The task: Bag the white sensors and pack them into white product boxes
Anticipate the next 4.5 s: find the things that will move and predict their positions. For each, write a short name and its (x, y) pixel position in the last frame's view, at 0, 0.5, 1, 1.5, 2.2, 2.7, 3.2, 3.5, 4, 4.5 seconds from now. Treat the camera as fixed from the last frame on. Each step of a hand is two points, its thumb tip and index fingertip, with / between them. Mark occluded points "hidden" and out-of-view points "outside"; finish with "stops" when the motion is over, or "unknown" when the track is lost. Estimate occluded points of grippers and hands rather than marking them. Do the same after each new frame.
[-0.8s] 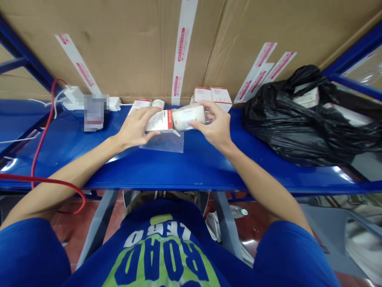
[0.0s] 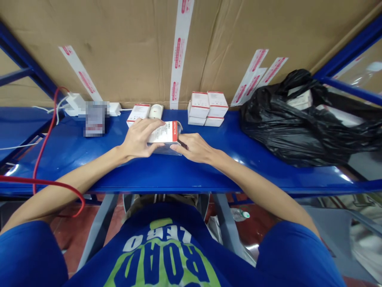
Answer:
white product box with red stripe: (163, 132) (160, 127) (162, 130) (161, 128) (160, 127) (163, 127) (164, 132) (165, 133) (166, 141) (172, 140)
small clear plastic bag: (166, 150) (166, 150) (166, 150) (166, 150) (166, 150) (166, 150) (166, 150) (166, 150) (166, 150) (153, 145)
left hand: (166, 146)/(165, 123) (164, 142)/(160, 119) (165, 144)/(162, 122) (164, 143)/(161, 120) (164, 143)/(160, 118) (167, 146)/(162, 120) (167, 142)/(163, 122) (165, 143)/(163, 122) (158, 131)/(160, 123) (148, 143)/(145, 141)
right hand: (167, 146)/(171, 146) (177, 136)/(174, 123) (177, 133)/(170, 125) (175, 127)/(172, 121) (176, 136)/(171, 134) (178, 136)/(173, 129) (176, 134)/(169, 128) (172, 141)/(166, 124) (181, 132)/(171, 121) (165, 158)/(155, 148)

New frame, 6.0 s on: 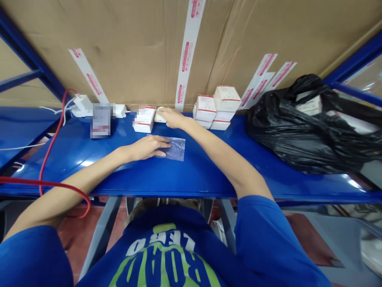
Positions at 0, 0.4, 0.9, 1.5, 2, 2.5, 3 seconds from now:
white sensor: (161, 115) (181, 142) (190, 140) (191, 140) (191, 139) (200, 133) (193, 141)
left hand: (165, 155)/(172, 149) (161, 155)/(169, 151) (172, 152)/(173, 149) (172, 150)/(172, 149) (172, 148)/(171, 150) (165, 141)/(166, 142) (167, 142)/(168, 143)
right hand: (168, 120)/(155, 117) (187, 143)/(177, 138) (188, 148)/(182, 136) (190, 149)/(186, 131) (190, 149)/(187, 131) (196, 141)/(192, 128) (190, 148)/(186, 137)

